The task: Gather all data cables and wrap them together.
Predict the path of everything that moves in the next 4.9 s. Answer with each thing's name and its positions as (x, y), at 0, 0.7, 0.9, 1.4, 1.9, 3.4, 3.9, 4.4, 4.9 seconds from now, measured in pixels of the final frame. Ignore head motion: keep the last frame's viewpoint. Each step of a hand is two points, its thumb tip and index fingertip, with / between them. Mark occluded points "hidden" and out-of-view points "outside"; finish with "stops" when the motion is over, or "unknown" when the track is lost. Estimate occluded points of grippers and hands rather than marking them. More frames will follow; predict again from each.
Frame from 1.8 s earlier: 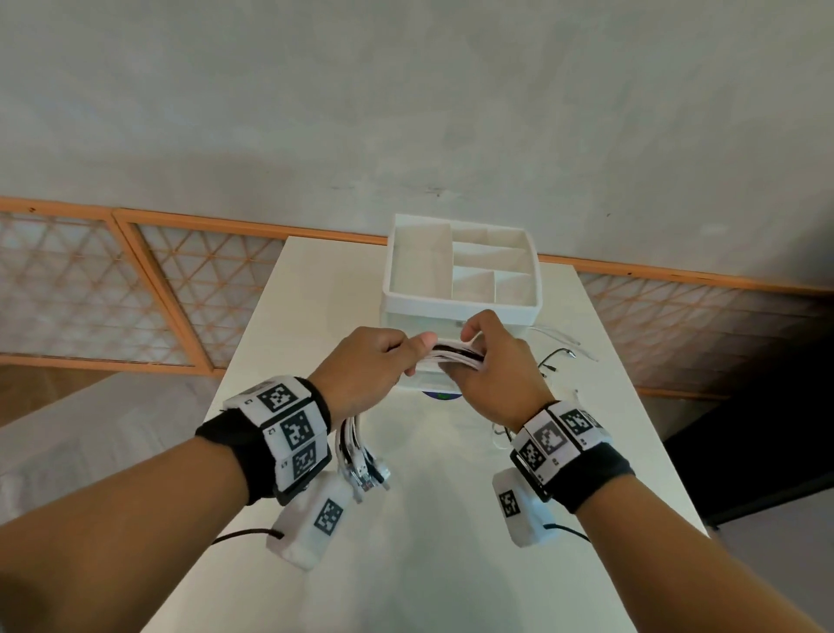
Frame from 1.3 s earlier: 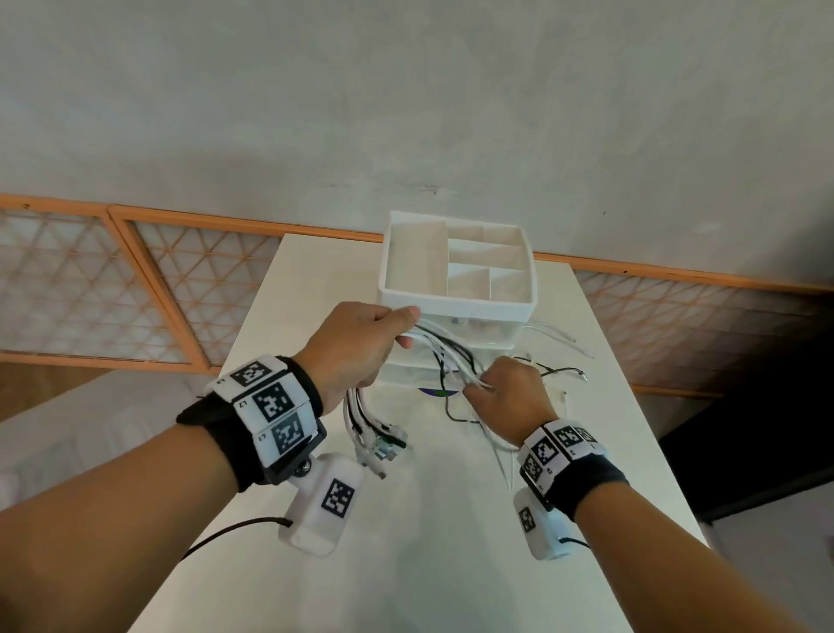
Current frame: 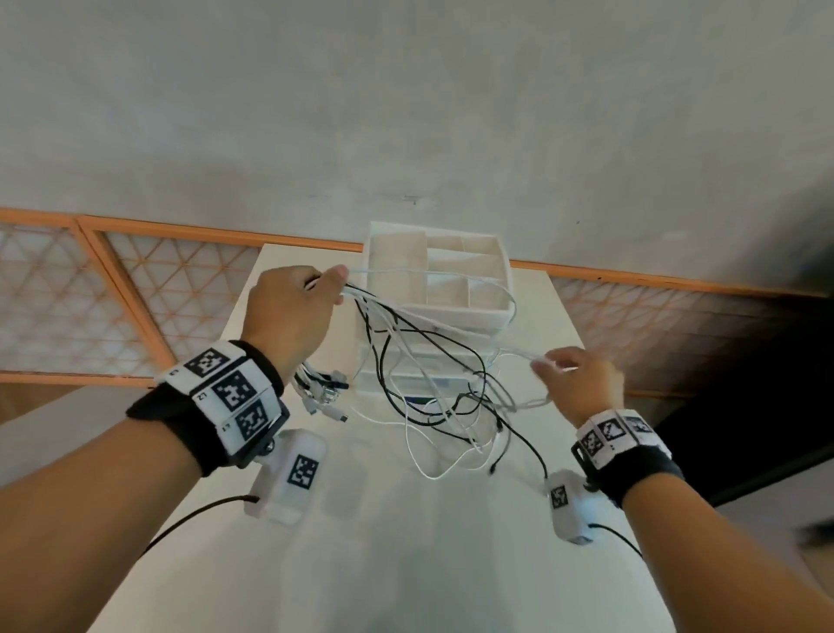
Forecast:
bundle of black and white data cables: (417, 359) (429, 388) (451, 404) (446, 392) (458, 401) (424, 399) (426, 401) (429, 368) (425, 349)
left hand: (341, 261)/(342, 301) (362, 306)/(355, 345) (391, 366)/(366, 399) (414, 335)/(388, 340) (421, 379)/(423, 360) (404, 314)/(402, 326) (392, 310)/(355, 331) (435, 261)/(424, 277) (377, 296)/(341, 348)
right hand: (535, 361)/(548, 353) (541, 377)/(539, 400) (560, 300)/(552, 306) (505, 285)/(497, 294) (544, 262)/(527, 259) (571, 348)/(564, 370) (557, 353)/(563, 339) (401, 319)/(407, 297) (484, 394)/(497, 379)

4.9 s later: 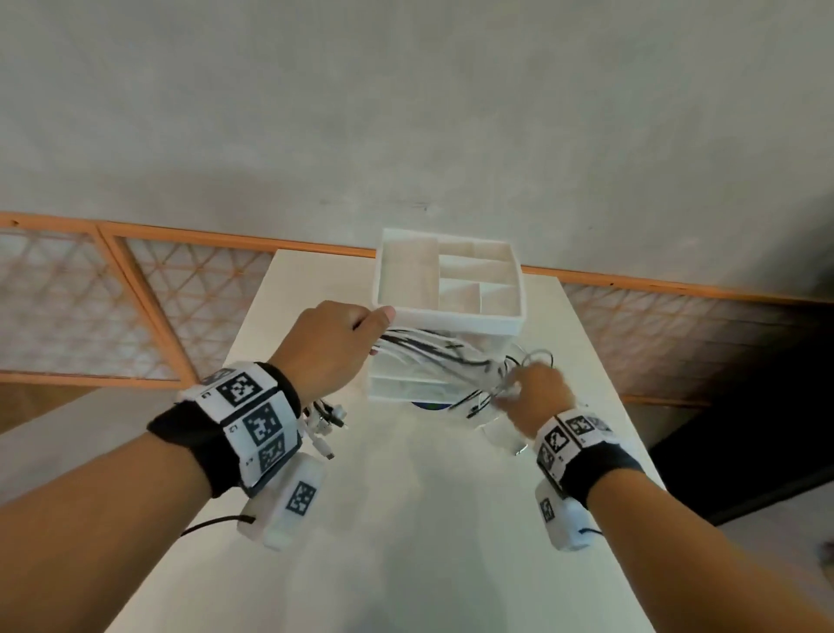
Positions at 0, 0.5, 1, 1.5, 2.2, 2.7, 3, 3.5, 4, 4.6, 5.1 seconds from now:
bundle of black and white data cables: (437, 355) (424, 358) (427, 335) (426, 357) (439, 378) (437, 335) (426, 311) (410, 305) (439, 332) (414, 325) (414, 350)
left hand: (390, 303)/(355, 353) (405, 305)/(365, 346) (370, 260)/(339, 315) (413, 302)/(378, 347) (455, 317)/(481, 361) (431, 276)/(409, 318) (390, 269)/(374, 315) (391, 233)/(381, 281) (375, 317)/(366, 352) (378, 261)/(369, 295) (418, 282)/(373, 318)
right hand: (496, 400)/(509, 386) (407, 367)/(424, 365) (507, 383)/(526, 399) (424, 367)/(421, 349) (469, 340)/(482, 363) (463, 426)/(491, 435) (548, 328)/(554, 336) (560, 396)/(542, 393) (603, 253)/(591, 258) (591, 321)/(589, 345) (498, 366)/(493, 315)

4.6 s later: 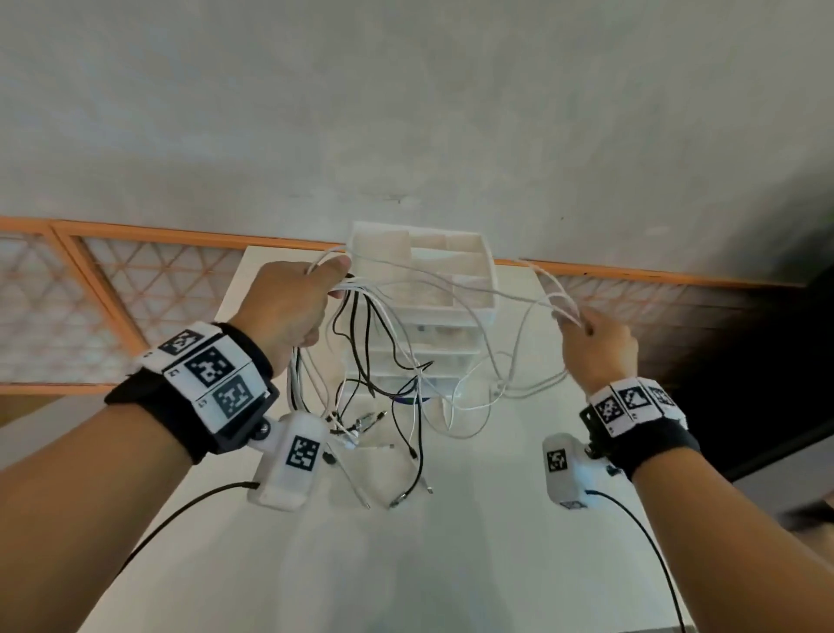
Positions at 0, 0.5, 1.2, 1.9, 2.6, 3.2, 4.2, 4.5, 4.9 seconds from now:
bundle of black and white data cables: (384, 320) (382, 345) (403, 316) (356, 275) (388, 308) (385, 356) (417, 312) (415, 319) (431, 288)
left hand: (344, 255)/(336, 290) (384, 276)/(338, 314) (372, 254)/(348, 314) (305, 189)/(297, 233) (363, 229)/(323, 277) (362, 291)/(322, 332) (370, 290)/(317, 327) (367, 256)/(320, 303) (386, 281)/(336, 317)
right hand: (561, 310)/(560, 334) (470, 358)/(465, 307) (467, 393)/(476, 384) (503, 446)/(514, 430) (484, 380)/(499, 408) (523, 426)/(512, 387) (500, 335)/(499, 357) (522, 392)/(539, 405) (547, 309)/(534, 326)

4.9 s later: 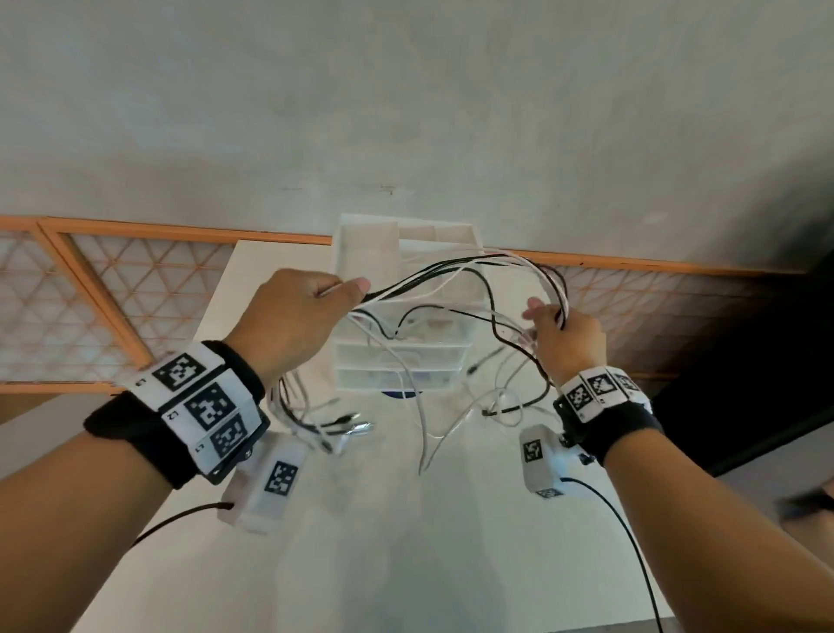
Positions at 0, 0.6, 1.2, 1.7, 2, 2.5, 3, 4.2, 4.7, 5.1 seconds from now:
bundle of black and white data cables: (417, 281) (383, 299) (386, 325) (392, 313) (412, 319) (421, 309) (400, 308) (422, 319) (415, 349) (441, 317)
left hand: (367, 275)/(316, 313) (318, 227)/(277, 286) (364, 258)/(310, 305) (361, 250)/(297, 299) (355, 331)/(322, 374) (367, 280)/(345, 328) (330, 262)/(274, 301) (432, 266)/(392, 334) (413, 306)/(389, 357) (377, 330)/(344, 391)
right hand: (537, 300)/(524, 318) (529, 387)/(526, 381) (468, 364)/(497, 293) (450, 374)/(480, 397) (538, 272)/(527, 271) (559, 346)/(548, 351) (509, 351)/(526, 377) (395, 355)/(407, 314) (383, 371)/(391, 344) (516, 288)/(509, 303)

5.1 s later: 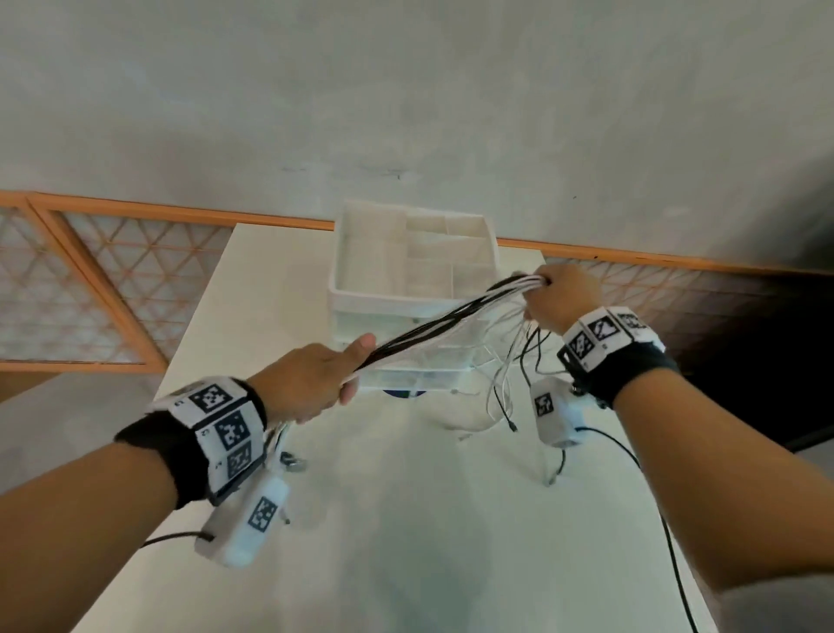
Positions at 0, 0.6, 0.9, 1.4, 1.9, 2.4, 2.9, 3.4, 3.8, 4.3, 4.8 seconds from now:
bundle of black and white data cables: (450, 320) (488, 255) (457, 391) (426, 423) (372, 460) (357, 450) (373, 445) (398, 446) (397, 441) (409, 421) (407, 394)
left hand: (380, 336)/(342, 400) (374, 274)/(344, 327) (381, 363)/(348, 396) (397, 432)/(387, 439) (363, 476)/(349, 476) (336, 397)/(349, 444) (367, 390)/(370, 449) (379, 405)/(383, 453) (361, 397)/(352, 434) (397, 373)/(367, 444) (366, 350)/(362, 397)
right hand: (532, 289)/(523, 305) (566, 204)/(561, 197) (529, 404)/(516, 391) (423, 437)/(444, 449) (376, 472)/(350, 452) (349, 451)/(335, 417) (379, 448)/(368, 427) (373, 454)/(379, 435) (382, 459)/(402, 468) (390, 436)/(413, 439) (432, 396)/(415, 417)

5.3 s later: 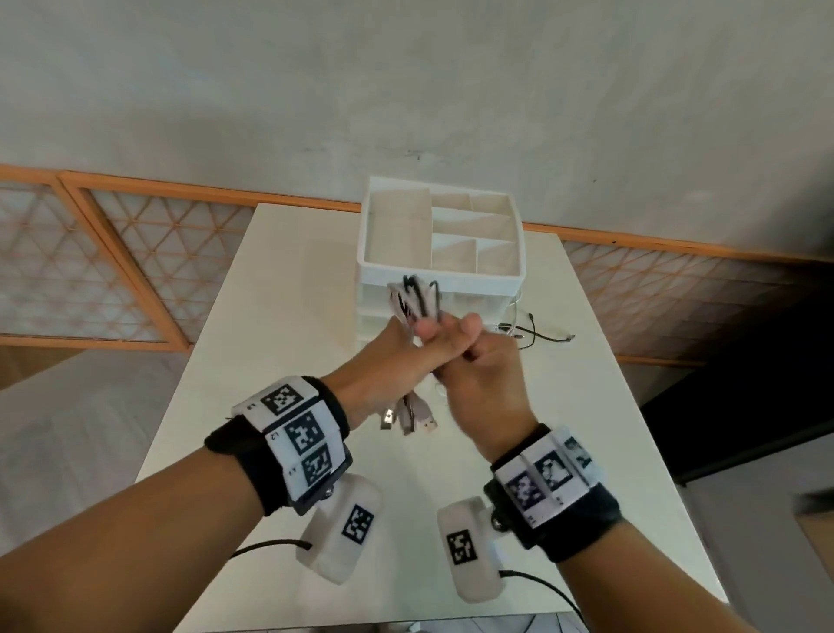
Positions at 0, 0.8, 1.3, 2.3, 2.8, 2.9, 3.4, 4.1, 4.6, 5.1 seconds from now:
bundle of black and white data cables: (417, 320) (417, 330) (410, 366) (395, 339) (396, 345) (404, 340) (368, 287) (422, 364) (384, 323) (365, 336)
left hand: (473, 312)/(462, 353) (446, 329)/(438, 356) (450, 384)/(401, 400) (450, 302)/(428, 360) (414, 358)/(414, 375) (426, 363)/(429, 372) (409, 281)/(410, 294) (452, 382)/(432, 390) (421, 310)/(410, 340) (421, 305)/(411, 331)
right hand: (427, 327)/(409, 341) (425, 334)/(409, 268) (471, 353)/(493, 372) (431, 330)/(406, 332) (416, 336)/(376, 271) (428, 325)/(384, 277) (408, 384)/(412, 401) (469, 371)/(463, 363) (455, 325)/(450, 339) (387, 366)/(367, 335)

